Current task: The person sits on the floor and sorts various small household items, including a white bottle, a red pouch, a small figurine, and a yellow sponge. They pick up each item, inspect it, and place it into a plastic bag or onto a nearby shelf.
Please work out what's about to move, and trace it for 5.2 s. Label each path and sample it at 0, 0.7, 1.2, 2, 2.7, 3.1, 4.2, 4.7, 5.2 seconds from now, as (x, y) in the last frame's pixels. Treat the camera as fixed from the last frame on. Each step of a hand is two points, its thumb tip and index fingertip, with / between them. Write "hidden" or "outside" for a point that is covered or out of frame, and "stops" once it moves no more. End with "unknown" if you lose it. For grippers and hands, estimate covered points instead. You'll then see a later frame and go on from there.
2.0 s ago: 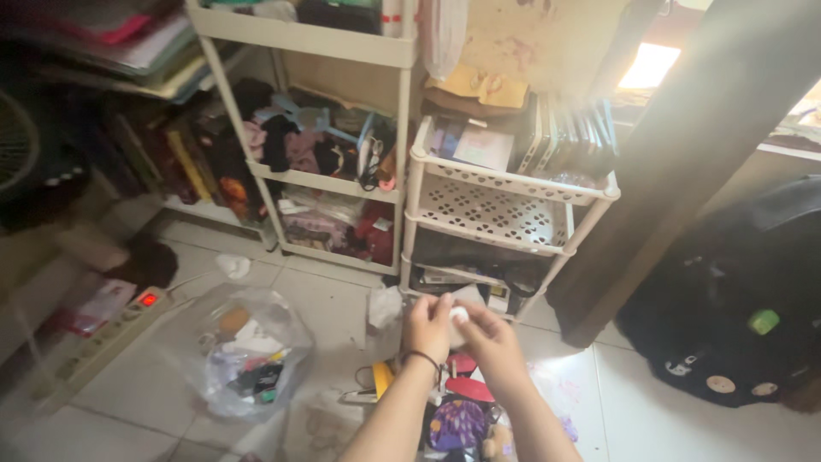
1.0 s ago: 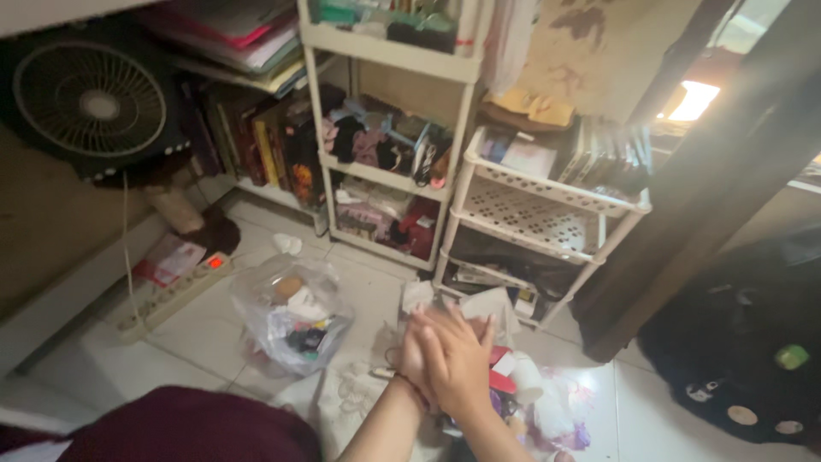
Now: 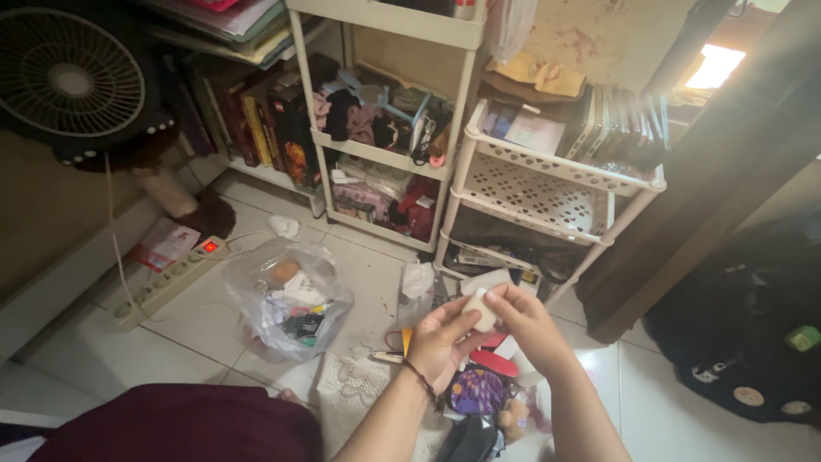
white earbud case: (481, 311) (499, 303) (501, 300) (517, 286) (519, 279) (519, 270) (529, 262) (526, 262) (520, 258)
left hand: (474, 316)/(479, 300) (469, 297)/(491, 290) (497, 314)/(494, 289) (481, 259)/(518, 274) (484, 247)/(522, 261) (486, 257)/(495, 250) (527, 277)/(513, 233) (532, 296)/(514, 239) (524, 293)/(505, 246)
right hand: (491, 296)/(487, 306) (515, 270)/(496, 279) (518, 266)/(505, 276) (549, 246)/(522, 257) (571, 236)/(528, 242) (580, 256)/(548, 243) (540, 283)/(552, 253) (548, 279)/(557, 260) (510, 260)/(504, 215)

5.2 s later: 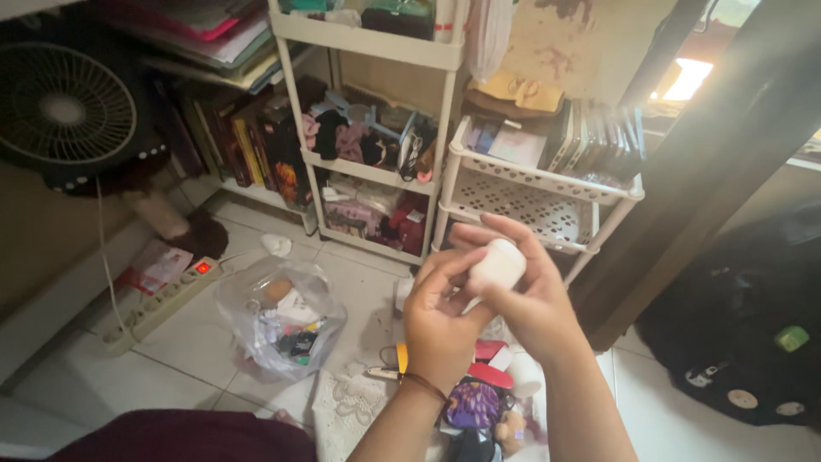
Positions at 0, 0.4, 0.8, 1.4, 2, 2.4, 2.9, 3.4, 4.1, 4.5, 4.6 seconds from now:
white earbud case: (498, 267) (496, 274) (489, 278) (476, 256) (355, 28) outside outside outside hidden hidden hidden
left hand: (506, 301)/(486, 256) (496, 291)/(488, 248) (488, 291)/(480, 252) (481, 266)/(468, 239) (362, 43)/(344, 22) outside (379, 32)/outside (443, 310)/(428, 281) (460, 411)/(449, 401) (445, 394)/(439, 387) (435, 385)/(431, 389)
right hand: (492, 269)/(485, 226) (532, 237)/(480, 236) (532, 235)/(465, 238) (499, 241)/(479, 218) (456, 203)/(436, 191) (464, 201)/(447, 189) (469, 190)/(462, 174) (456, 333)/(476, 293) (508, 420)/(514, 408) (486, 407)/(487, 402) (477, 401)/(475, 395)

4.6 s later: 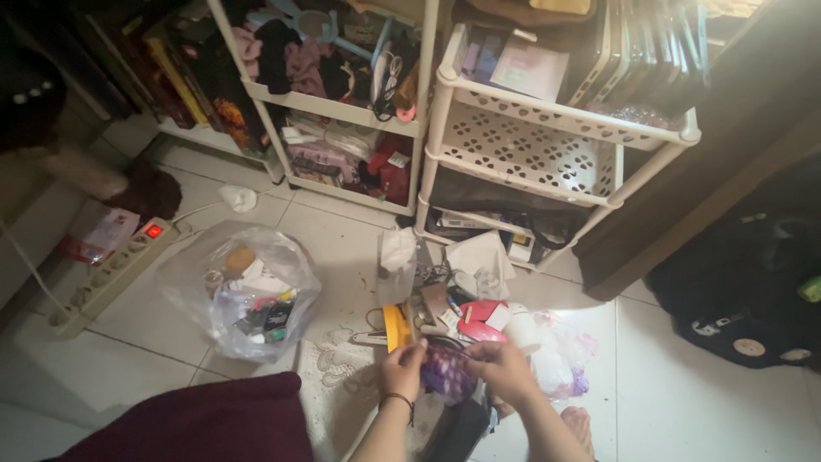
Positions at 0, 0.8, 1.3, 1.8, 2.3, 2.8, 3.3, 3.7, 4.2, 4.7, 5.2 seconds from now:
purple patterned coin purse: (448, 371) (405, 367) (385, 379) (395, 395) (402, 381) (400, 380) (389, 364) (340, 278) (336, 214) (317, 182) (332, 183)
flat red and yellow oval item: (481, 332) (481, 332) (481, 332) (477, 325) (481, 320) (518, 298) (479, 309) (482, 306) stops
left hand: (425, 345)/(420, 347) (397, 353)/(391, 316) (373, 360)/(365, 337) (391, 374)/(379, 352) (413, 362)/(383, 342) (408, 354)/(371, 342) (387, 335)/(370, 338) (351, 267)/(354, 268) (358, 272)/(360, 273) (367, 274)/(373, 269) (366, 275)/(376, 272)
right hand: (469, 366)/(467, 359) (426, 395)/(416, 367) (527, 342)/(527, 324) (475, 357)/(479, 317) (488, 326)/(491, 320) (516, 304)/(520, 310) (473, 315)/(488, 294) (358, 286)/(362, 269) (379, 213)/(387, 198) (357, 198)/(371, 180) (374, 205)/(375, 189)

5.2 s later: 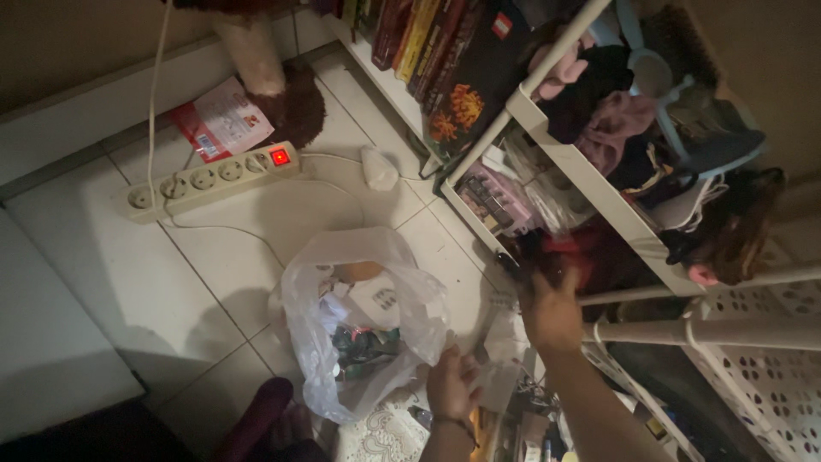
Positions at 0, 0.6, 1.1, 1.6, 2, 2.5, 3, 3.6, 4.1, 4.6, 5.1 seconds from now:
purple patterned coin purse: (526, 266) (523, 263) outside outside outside outside outside outside outside outside outside
dark red zip pouch: (575, 254) (579, 254) (515, 385) outside outside outside outside outside outside outside outside
left hand: (453, 350)/(460, 350) (456, 352)/(460, 351) (476, 380)/(489, 403) outside outside outside outside outside outside outside outside
right hand: (522, 293)/(532, 275) (516, 271)/(537, 281) outside outside outside outside outside outside outside outside outside

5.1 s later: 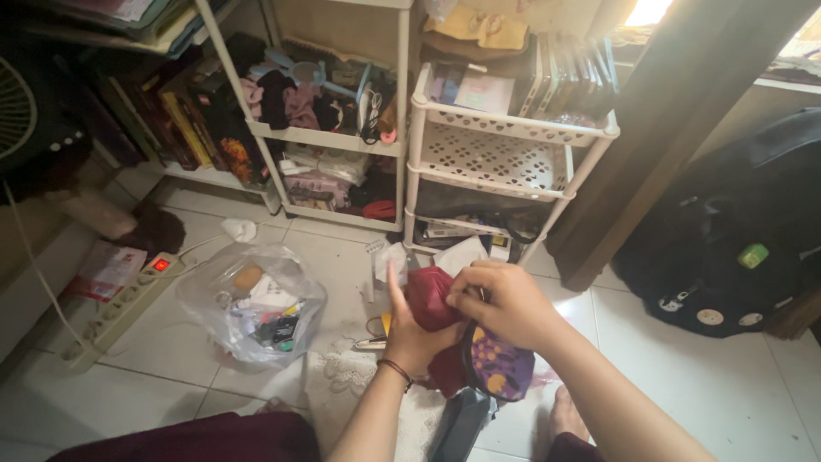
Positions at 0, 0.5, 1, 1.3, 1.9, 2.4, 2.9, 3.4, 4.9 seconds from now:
purple patterned coin purse: (499, 362) (486, 352) (463, 328) (430, 343) (423, 377) (428, 379) (459, 335) (424, 377) (425, 375)
dark red zip pouch: (437, 318) (446, 384) (433, 382) (444, 398) (418, 370) (430, 374) (436, 388) (430, 373) (427, 374)
left hand: (461, 333)/(392, 265) (437, 346)/(428, 320) (414, 372)/(395, 343) (407, 375)/(391, 340) (409, 379)/(389, 344) (413, 391)/(392, 351) (418, 385)/(399, 357) (420, 374)/(399, 358) (407, 367)/(398, 365)
right hand: (459, 301)/(458, 294) (474, 296)/(474, 308) (479, 327)/(474, 319) (446, 343)/(446, 324) (428, 393)/(433, 379) (426, 414)/(429, 402) (465, 346)/(484, 314) (447, 396)/(440, 367) (427, 395)/(446, 381)

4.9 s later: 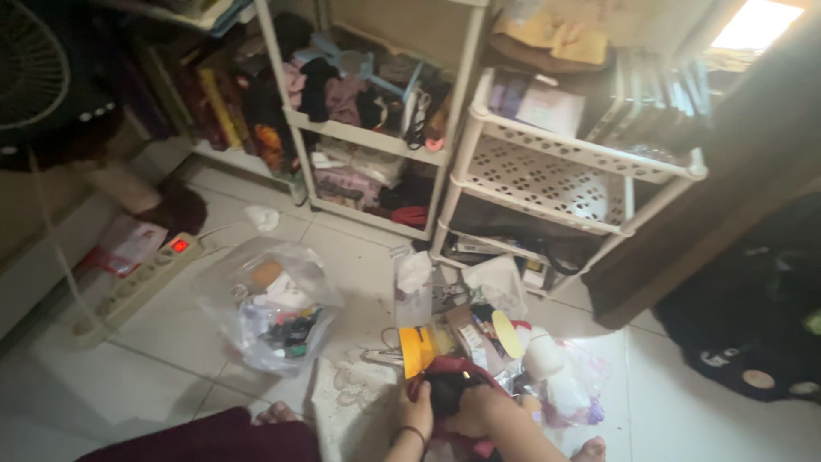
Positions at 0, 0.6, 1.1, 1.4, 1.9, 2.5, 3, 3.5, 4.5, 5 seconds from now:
dark red zip pouch: (449, 389) (444, 400) (445, 394) (463, 426) (466, 431) (433, 391) (443, 325) (409, 236) (421, 186) (414, 189)
left hand: (429, 377)/(418, 373) (425, 371)/(420, 366) (435, 362)/(428, 360) (468, 378)/(460, 378) (466, 385)/(470, 376) (400, 348)/(404, 345) (395, 286)/(406, 280) (407, 249)/(383, 237) (369, 226)/(382, 218) (365, 234)/(383, 226)
right hand: (450, 414)/(471, 402) (447, 452)/(469, 384) (459, 412)/(466, 367) (460, 398)/(468, 363) (469, 386)/(480, 383) (465, 440)/(469, 432) (448, 361)/(487, 310) (417, 270)/(436, 258) (417, 184)/(444, 186) (411, 200)/(414, 183)

